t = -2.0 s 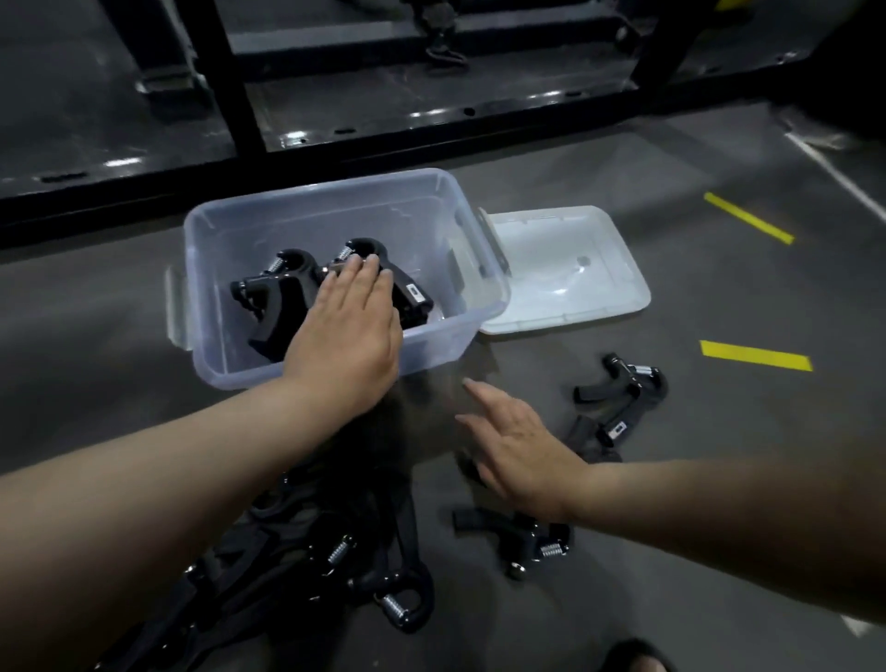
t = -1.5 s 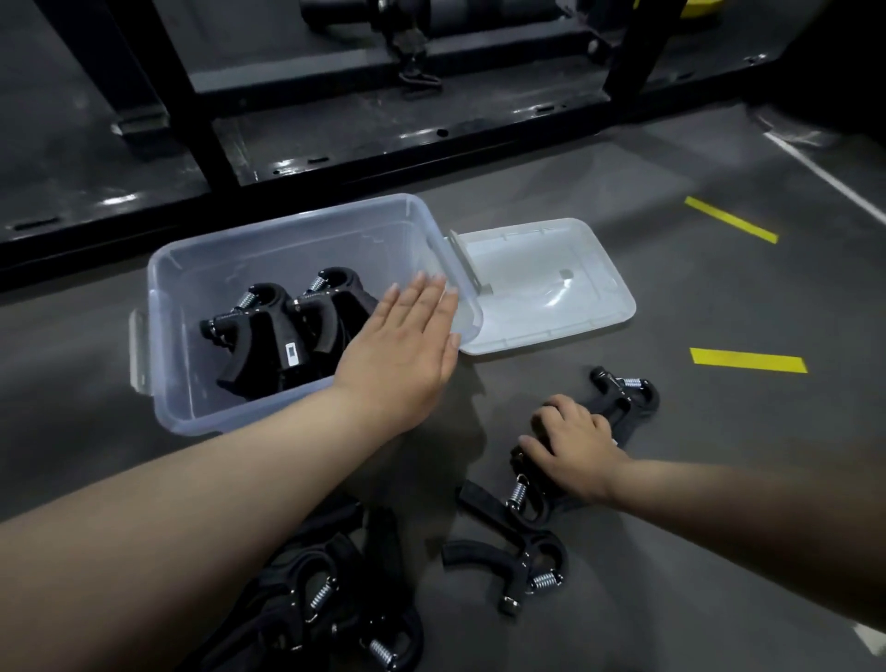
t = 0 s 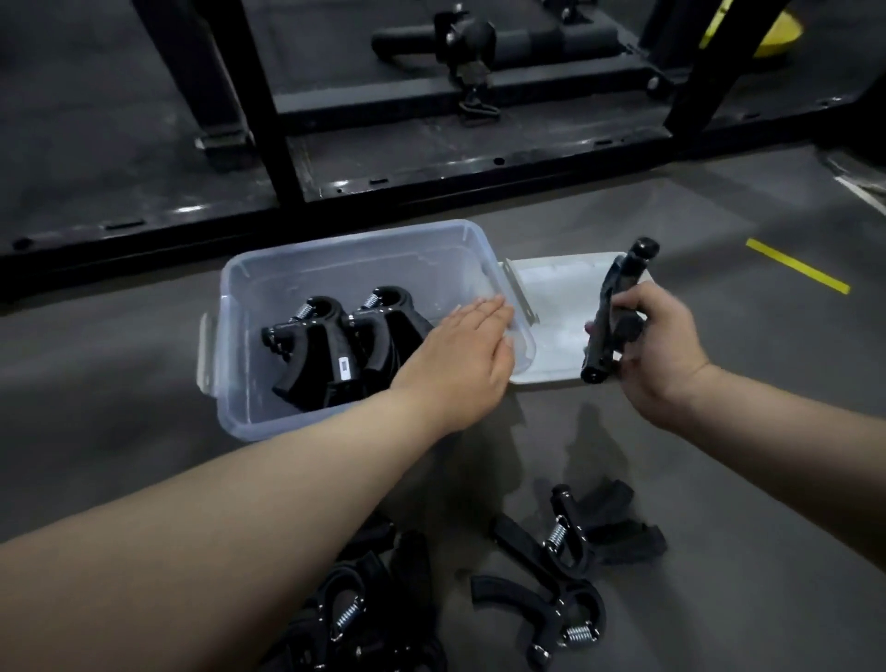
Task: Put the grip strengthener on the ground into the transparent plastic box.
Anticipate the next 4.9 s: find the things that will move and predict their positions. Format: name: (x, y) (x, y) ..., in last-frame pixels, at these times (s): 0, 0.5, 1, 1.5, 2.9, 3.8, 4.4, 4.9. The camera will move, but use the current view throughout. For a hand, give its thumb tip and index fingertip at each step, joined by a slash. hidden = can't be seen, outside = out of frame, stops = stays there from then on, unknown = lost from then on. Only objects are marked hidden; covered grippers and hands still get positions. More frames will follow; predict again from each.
black grip strengthener: (617, 309) (445, 283) (303, 334) (305, 325) stops
black grip strengthener: (595, 528) (595, 528) (595, 528) (595, 528) (595, 528) (576, 531) (571, 506) (572, 468)
left hand: (509, 336)/(512, 298) (439, 279)/(452, 299) (297, 338)/(298, 357) (285, 369)/(292, 347) (424, 352)/(418, 317) (511, 345)/(510, 307) (506, 347)/(509, 308) (494, 357)/(493, 319)
right hand: (615, 301)/(609, 307) (474, 298)/(468, 261) (487, 318)/(480, 272) (484, 323)/(480, 272) (488, 322)/(484, 275) (591, 553)/(545, 521) (604, 556)/(573, 466) (585, 491)/(578, 478)

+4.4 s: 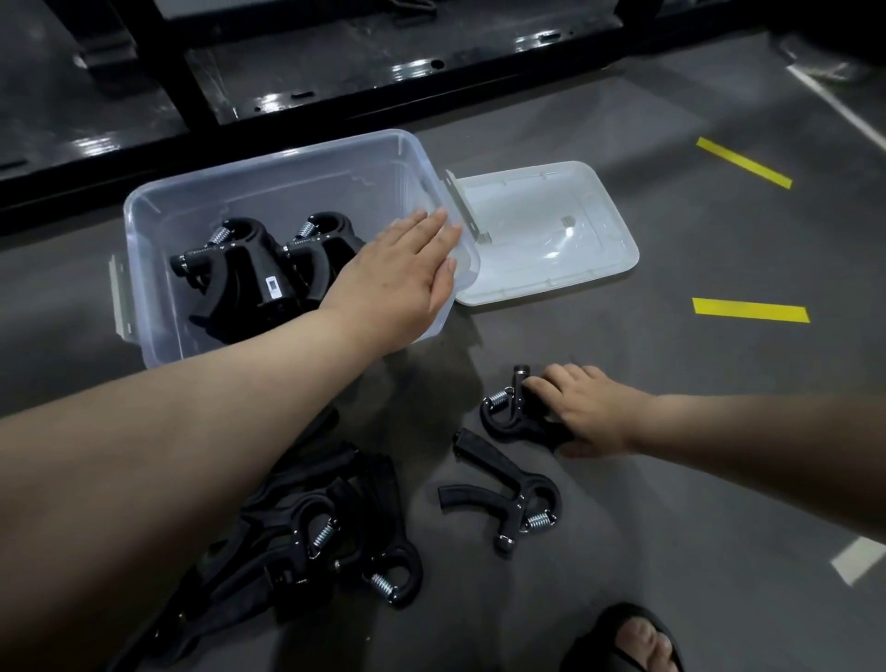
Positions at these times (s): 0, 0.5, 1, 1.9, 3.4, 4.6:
black grip strengthener: (526, 413) (525, 377) (587, 280) (330, 244) (324, 248) (324, 237)
left hand: (447, 261)/(450, 222) (435, 273)/(433, 234) (383, 287)/(379, 246) (307, 278)/(281, 238) (319, 278)/(301, 280) (231, 332)/(222, 295)
right hand: (559, 453)/(529, 378) (540, 398)/(533, 387) (611, 295)/(573, 294) (350, 246)/(360, 249) (332, 247)/(332, 239) (354, 486)/(327, 445)

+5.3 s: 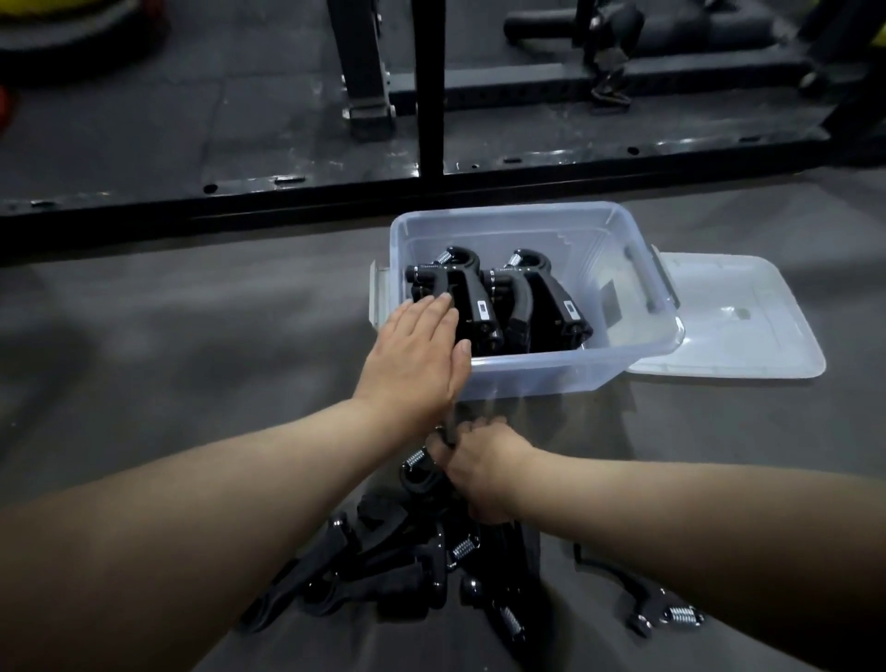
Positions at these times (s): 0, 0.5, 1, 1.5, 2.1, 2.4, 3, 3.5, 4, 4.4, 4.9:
black grip strengthener: (438, 468) (510, 436) (535, 327) (451, 274) (451, 271) (456, 278) stops
black grip strengthener: (501, 582) (501, 582) (501, 582) (501, 582) (501, 582) (501, 582) (501, 582) (501, 582) (501, 582) (501, 582) (523, 573)
left hand: (462, 341)/(445, 314) (461, 343)/(444, 320) (441, 307)/(436, 293) (428, 331)/(425, 290) (441, 314)/(438, 262) (437, 318)/(437, 263) (437, 298)/(425, 289) (451, 300)/(429, 260) (425, 300)/(408, 267) (405, 291)/(399, 262) (401, 291)/(399, 255)
right hand: (470, 493)/(431, 419) (517, 451)/(515, 409) (568, 339)/(533, 326) (454, 274)/(471, 290) (458, 293)/(486, 287) (482, 325)/(489, 280) (487, 327)/(500, 296) (479, 321)/(505, 310) (538, 495)/(514, 463) (557, 529)/(516, 518) (576, 554)/(537, 525)

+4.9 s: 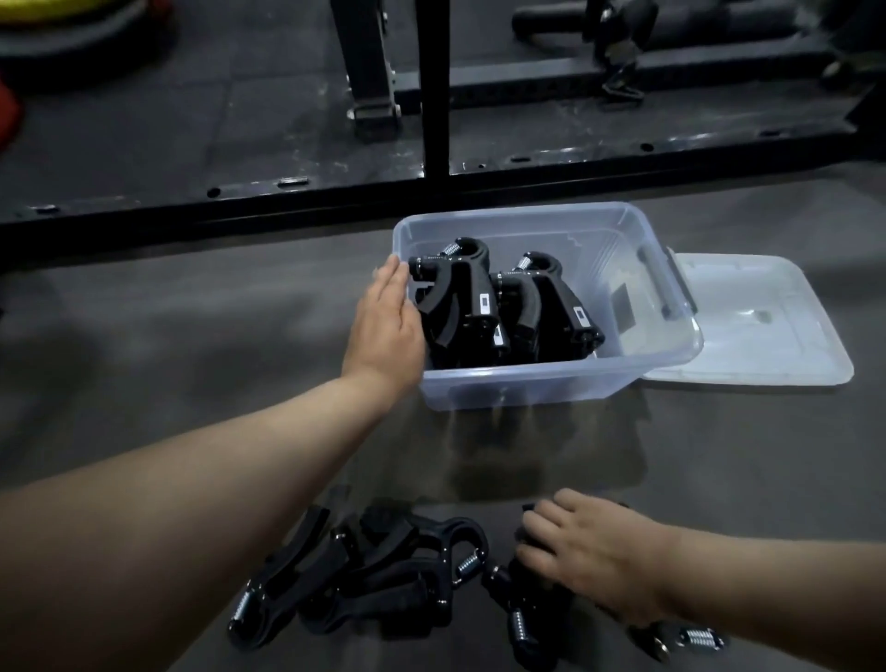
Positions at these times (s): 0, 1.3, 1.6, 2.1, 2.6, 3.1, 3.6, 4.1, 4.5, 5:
black grip strengthener: (530, 593) (541, 287) (541, 287) (539, 286) (540, 287) (537, 286) (532, 285) (540, 283) stops
black grip strengthener: (671, 635) (671, 635) (671, 635) (671, 635) (671, 635) (671, 635) (671, 635) (671, 635) (664, 664) (520, 549)
left hand: (402, 298)/(400, 260) (400, 299)/(401, 262) (401, 298)/(402, 261) (400, 298)/(401, 261) (400, 297)/(400, 261) (400, 297)/(400, 261) (401, 298)/(400, 260) (396, 298)/(398, 264) (394, 316)/(398, 264) (399, 313)/(402, 264)
right hand: (587, 574)/(545, 541) (552, 304)/(557, 312) (555, 300)/(559, 299) (543, 331)/(559, 295) (566, 324)/(569, 293) (558, 319)/(560, 275) (542, 339)/(513, 265) (573, 485)/(541, 462) (602, 599)/(586, 526) (526, 547)/(487, 470)

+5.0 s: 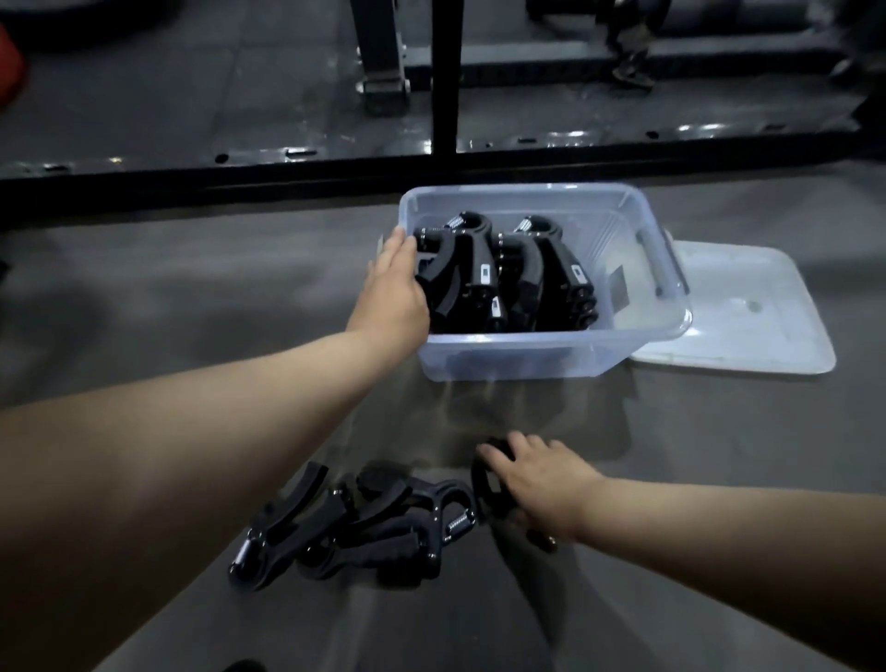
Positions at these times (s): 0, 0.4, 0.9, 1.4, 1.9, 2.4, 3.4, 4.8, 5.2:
black grip strengthener: (509, 495) (553, 512) (552, 390) (491, 220) (467, 232) (450, 241) (509, 173) (594, 262) (601, 314)
left hand: (404, 281)/(408, 234) (404, 278)/(408, 233) (406, 280)/(408, 235) (404, 279)/(408, 233) (404, 278)/(409, 233) (406, 282)/(408, 240) (407, 277)/(413, 233) (489, 269)/(487, 236) (488, 268)/(487, 238)
right hand: (514, 510)/(480, 437) (550, 510)/(521, 451) (569, 312)/(527, 299) (511, 211)/(526, 209) (484, 227)/(496, 217) (435, 266)/(453, 221) (553, 128)/(516, 147) (587, 253)/(585, 259) (592, 305)/(580, 299)

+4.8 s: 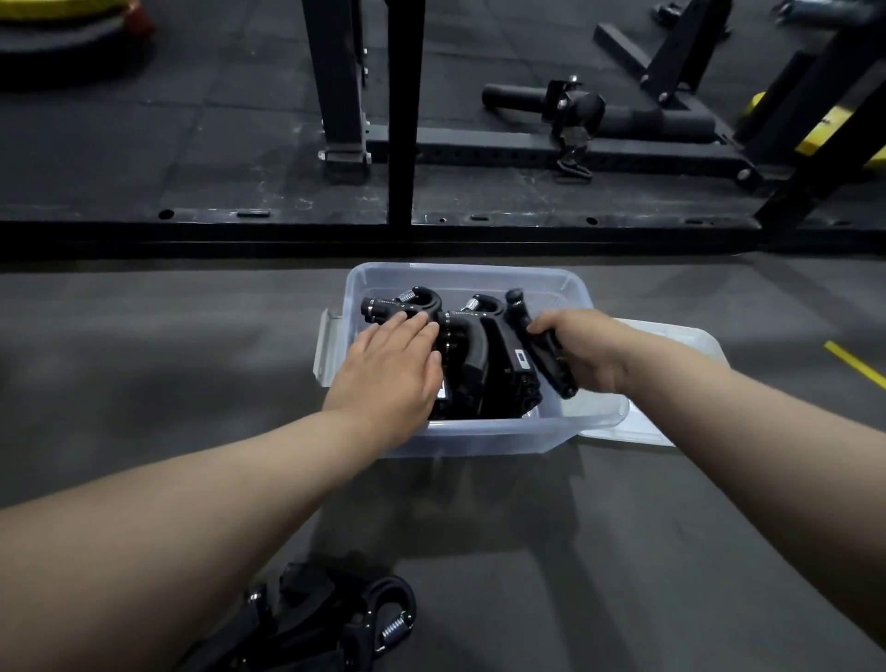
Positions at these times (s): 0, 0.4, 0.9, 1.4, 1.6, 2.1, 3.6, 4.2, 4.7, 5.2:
black grip strengthener: (539, 342) (547, 391) (550, 397) hidden hidden hidden hidden hidden hidden hidden
black grip strengthener: (280, 664) (280, 664) (280, 664) (280, 664) (280, 664) (280, 664) (319, 626) (548, 291) (552, 341) (535, 374)
left hand: (433, 351)/(433, 316) (433, 349)/(433, 317) (432, 350)/(433, 316) (424, 344)/(421, 306) (409, 348)/(404, 315) (388, 341)/(385, 307) (377, 349)/(382, 314) (365, 337)/(375, 306) stops
right hand: (530, 336)/(528, 342) (537, 383)/(525, 378) (520, 392)/(511, 402) (511, 329)/(502, 316) (435, 461)/(407, 433) (405, 628)/(363, 598) (328, 612)/(337, 584) (597, 304)/(610, 293) (576, 350)/(575, 343) (543, 389)/(538, 388)

